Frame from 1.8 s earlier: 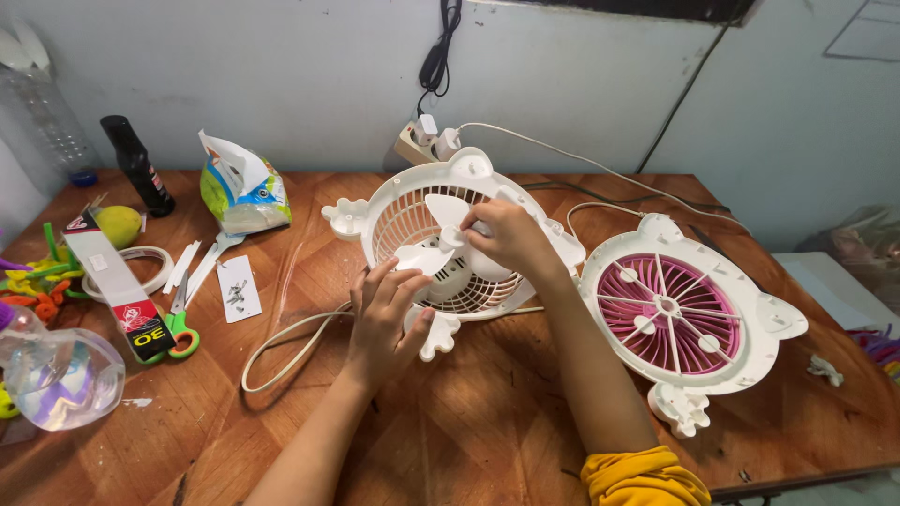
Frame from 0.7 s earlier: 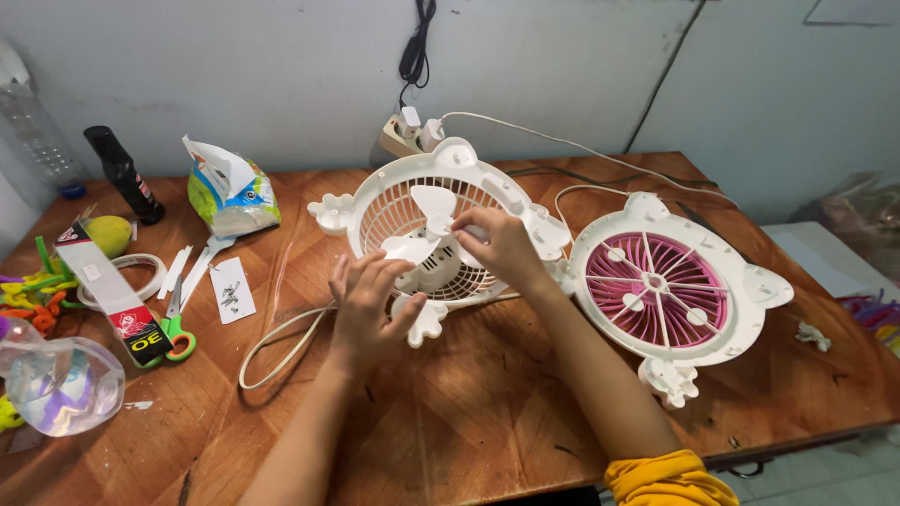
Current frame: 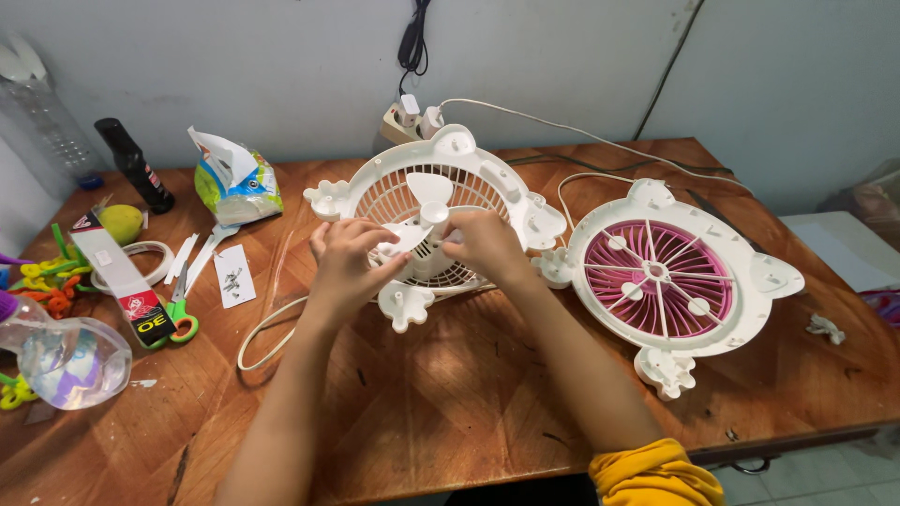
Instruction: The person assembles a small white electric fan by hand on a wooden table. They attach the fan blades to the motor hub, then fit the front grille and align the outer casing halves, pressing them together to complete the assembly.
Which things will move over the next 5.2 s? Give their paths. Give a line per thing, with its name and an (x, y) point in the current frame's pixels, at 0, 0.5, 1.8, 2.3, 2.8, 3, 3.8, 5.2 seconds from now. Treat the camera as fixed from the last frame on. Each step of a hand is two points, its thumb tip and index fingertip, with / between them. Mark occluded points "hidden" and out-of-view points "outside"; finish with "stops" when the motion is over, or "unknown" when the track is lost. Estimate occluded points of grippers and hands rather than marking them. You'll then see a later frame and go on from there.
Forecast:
small white tissue wad: (453, 236) hidden hidden (474, 196) (489, 203) (472, 203) (458, 216) (468, 240)
left hand: (406, 261)/(394, 244) (410, 261)/(400, 249) (402, 255)/(396, 258) (404, 254)/(397, 253) (399, 252)/(397, 247) (393, 242)/(392, 234) (385, 240)/(394, 243) (379, 239)/(391, 246)
right hand: (446, 247)/(445, 236) (433, 229)/(444, 232) (451, 218)/(460, 232) (475, 198)/(471, 197) (484, 190)/(477, 194) (474, 207)/(475, 204) (459, 229)/(461, 223) (465, 246)/(466, 241)

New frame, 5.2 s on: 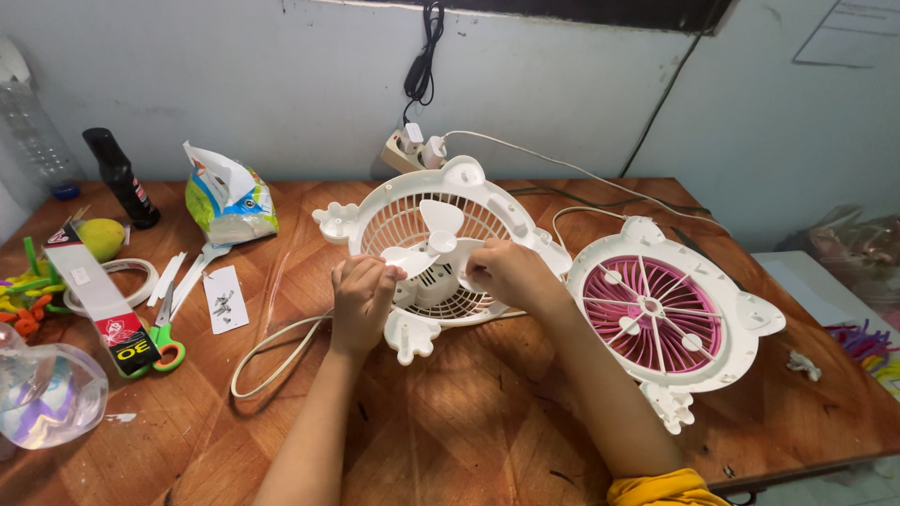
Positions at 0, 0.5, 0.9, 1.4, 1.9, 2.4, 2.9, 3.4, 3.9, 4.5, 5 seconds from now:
small white tissue wad: (475, 273) (487, 248) (485, 263) (492, 266) (501, 248) (511, 248) (500, 270) (507, 245) (497, 269) (494, 261) (489, 278)
right hand: (473, 278)/(473, 274) (483, 248)/(483, 241) (480, 260)/(481, 254) (486, 269)/(487, 264) (492, 250)/(494, 244) (497, 252)/(496, 245) (495, 276)/(490, 270) (503, 247)/(501, 241) (498, 272)/(495, 266) (493, 265)/(492, 258) (489, 287)/(484, 281)

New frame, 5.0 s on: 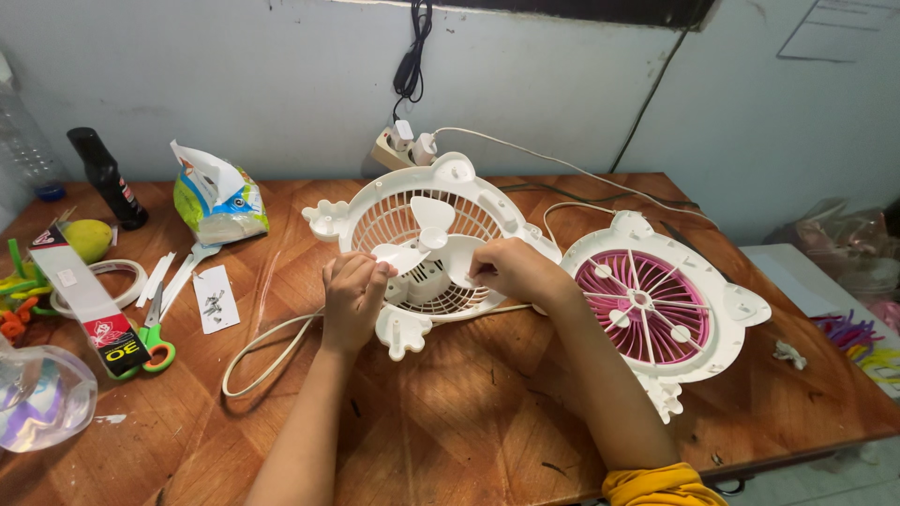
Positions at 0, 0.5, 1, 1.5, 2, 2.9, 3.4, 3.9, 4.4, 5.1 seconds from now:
small white tissue wad: (480, 273) (481, 249) (470, 270) (470, 260) (463, 270) (446, 219) (444, 242) (439, 226) (450, 243) (448, 239)
right hand: (480, 282)/(474, 276) (475, 255)/(470, 243) (468, 275)/(464, 267) (465, 265)/(459, 257) (457, 276)/(452, 269) (441, 220)/(437, 210) (439, 249)/(436, 243) (436, 227)/(433, 219) (444, 250)/(438, 245) (445, 246)/(441, 239)

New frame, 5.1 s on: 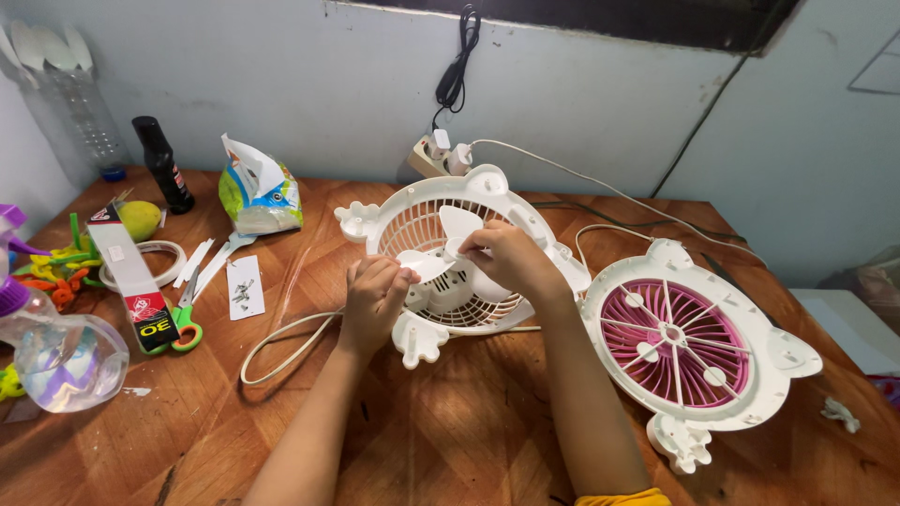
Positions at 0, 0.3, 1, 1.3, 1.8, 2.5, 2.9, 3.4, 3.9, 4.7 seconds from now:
right hand: (467, 258)/(464, 251) (472, 240)/(470, 232) (462, 260)/(459, 254) (472, 251)/(468, 244) (459, 250)/(455, 241) (465, 238)/(460, 231) (461, 258)/(454, 252) (477, 240)/(471, 232) (476, 263)/(473, 257) (465, 253)/(460, 248)

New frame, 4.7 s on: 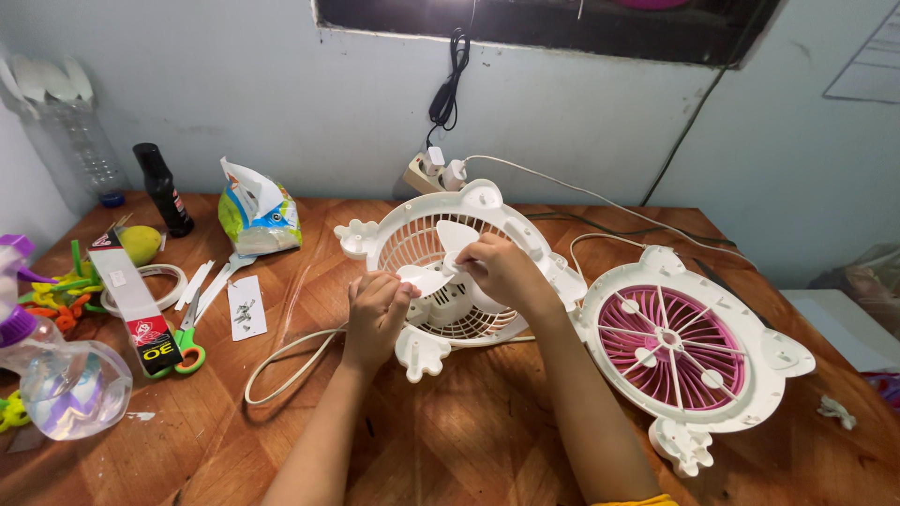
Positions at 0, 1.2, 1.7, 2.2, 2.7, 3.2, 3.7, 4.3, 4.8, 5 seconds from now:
small white tissue wad: (463, 266) (478, 256) (464, 266) (464, 252) (460, 271) (447, 277) (443, 284) (443, 298) (433, 287) (439, 292)
right hand: (464, 267)/(459, 262) (476, 261)/(470, 255) (463, 269)/(460, 262) (464, 251)/(459, 244) (460, 275)/(457, 269) (449, 279)/(446, 275) (449, 283)/(445, 284) (452, 299)/(447, 299) (441, 288)/(435, 282) (442, 288)/(439, 282)

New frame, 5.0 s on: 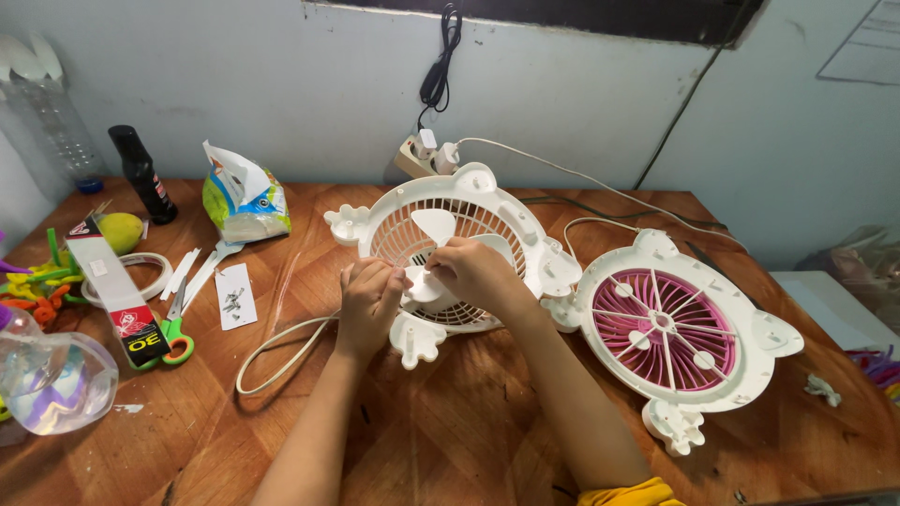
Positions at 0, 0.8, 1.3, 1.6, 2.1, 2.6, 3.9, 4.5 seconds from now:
small white tissue wad: (432, 277) (422, 292) (426, 263) (425, 274) (424, 288) (425, 270) (435, 286) (486, 242)
right hand: (435, 273)/(432, 266) (428, 294)/(425, 287) (431, 262)/(431, 254) (431, 275)/(429, 267) (432, 289)/(425, 284) (428, 270)/(426, 261) (438, 287)/(432, 282) (486, 247)/(481, 236)

